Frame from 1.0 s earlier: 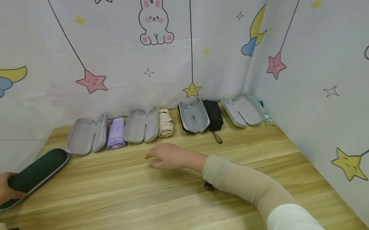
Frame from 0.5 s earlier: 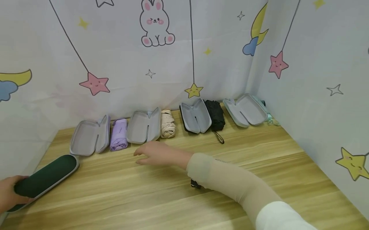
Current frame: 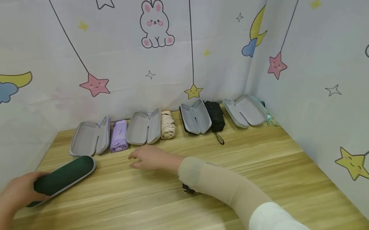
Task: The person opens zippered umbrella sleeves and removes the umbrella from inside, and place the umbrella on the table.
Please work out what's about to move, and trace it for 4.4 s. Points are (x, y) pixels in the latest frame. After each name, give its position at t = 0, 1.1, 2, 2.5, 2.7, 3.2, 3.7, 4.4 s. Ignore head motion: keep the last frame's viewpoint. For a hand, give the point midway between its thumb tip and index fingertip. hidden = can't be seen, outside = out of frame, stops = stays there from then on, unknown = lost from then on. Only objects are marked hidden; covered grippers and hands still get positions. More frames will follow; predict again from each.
dark green zippered umbrella case: hidden (102, 172) (129, 165) (148, 162) (155, 160) (170, 157) (185, 153) (193, 151)
right hand: (128, 162) (118, 162) (141, 158) (158, 155) (164, 154) (179, 151) (192, 148) (191, 148)

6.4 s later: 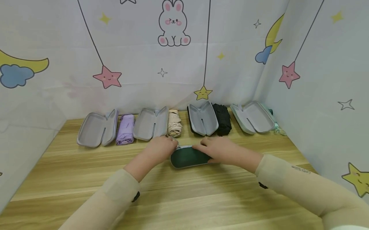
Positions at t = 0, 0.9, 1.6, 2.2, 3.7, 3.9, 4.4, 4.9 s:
dark green zippered umbrella case: (196, 156) (197, 155) (196, 155) (196, 155) (186, 153) stops
left hand: (171, 148) (163, 155) (176, 156) (175, 157) (170, 173) (172, 176) (178, 181) (172, 181)
right hand: (197, 155) (198, 152) (193, 151) (202, 163) (184, 161) (182, 161) (180, 163) (181, 170)

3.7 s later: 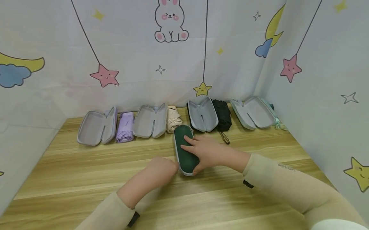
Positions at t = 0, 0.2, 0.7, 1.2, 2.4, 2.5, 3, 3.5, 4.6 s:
dark green zippered umbrella case: (186, 150) (186, 150) (184, 150) (183, 151) (185, 149) (185, 150) (186, 151) (183, 152) (179, 155)
left hand: (170, 170) (172, 174) (178, 178) (172, 178) (174, 146) (174, 147) (173, 147) (170, 148) (166, 152)
right hand: (183, 159) (182, 159) (179, 160) (181, 168) (183, 180) (186, 181) (191, 182) (191, 181) (197, 171)

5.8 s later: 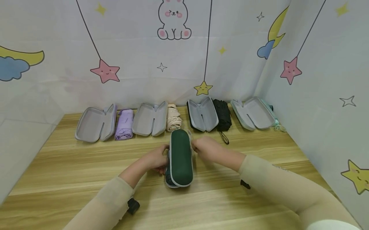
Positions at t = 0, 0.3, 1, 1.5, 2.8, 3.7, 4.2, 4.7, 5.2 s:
dark teal folded umbrella: hidden hidden (172, 164) (172, 164) (182, 161) (182, 158) (183, 147) (200, 150) (199, 156)
left hand: (166, 153) (166, 156) (163, 152) (163, 150) (168, 148) (163, 149) (157, 149) stops
right hand: (193, 149) (191, 147) (173, 155) (174, 160) (173, 159) (172, 157) (174, 148) (190, 150) (190, 155)

